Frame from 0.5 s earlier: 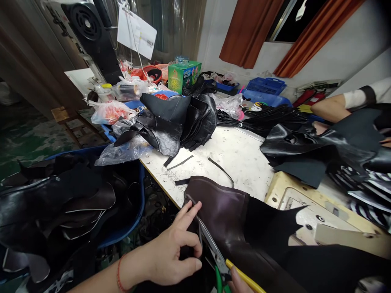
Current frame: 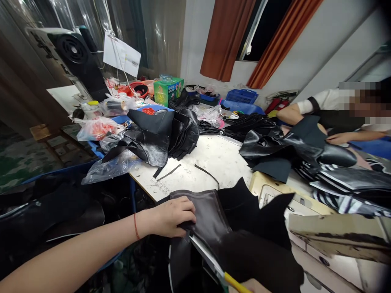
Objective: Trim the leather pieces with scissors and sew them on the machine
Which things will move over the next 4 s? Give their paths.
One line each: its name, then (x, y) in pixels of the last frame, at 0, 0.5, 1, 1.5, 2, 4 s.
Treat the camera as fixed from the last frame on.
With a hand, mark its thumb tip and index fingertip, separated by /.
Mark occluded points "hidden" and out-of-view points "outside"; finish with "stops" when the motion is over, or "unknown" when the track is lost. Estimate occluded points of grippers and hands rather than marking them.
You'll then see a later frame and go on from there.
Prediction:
scissors with yellow and green handles: hidden (250, 266) (231, 254) (230, 249) (218, 237) outside
brown leather piece with white piping: (220, 236) (228, 233) (225, 234) (222, 224) (218, 214) (238, 251)
left hand: (190, 238)/(196, 227) (199, 230)/(199, 227) (200, 229)/(201, 226) (201, 226)/(199, 222) (201, 222)/(198, 220) outside

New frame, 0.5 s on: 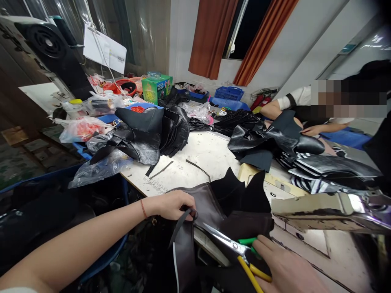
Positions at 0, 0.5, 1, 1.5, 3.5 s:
scissors with yellow and green handles: (239, 249) (222, 241) (221, 236) (210, 226) (314, 267)
brown leather piece with white piping: (219, 221) (217, 222) (213, 214) (209, 205) (228, 236)
left hand: (193, 222)/(193, 219) (193, 221)/(194, 218) (194, 217)/(192, 215) (194, 214)/(191, 213) (230, 285)/(235, 284)
right hand: (262, 266)/(258, 264) (242, 254)/(238, 252) (247, 250)/(235, 245) (234, 235)/(223, 232) (290, 272)/(286, 274)

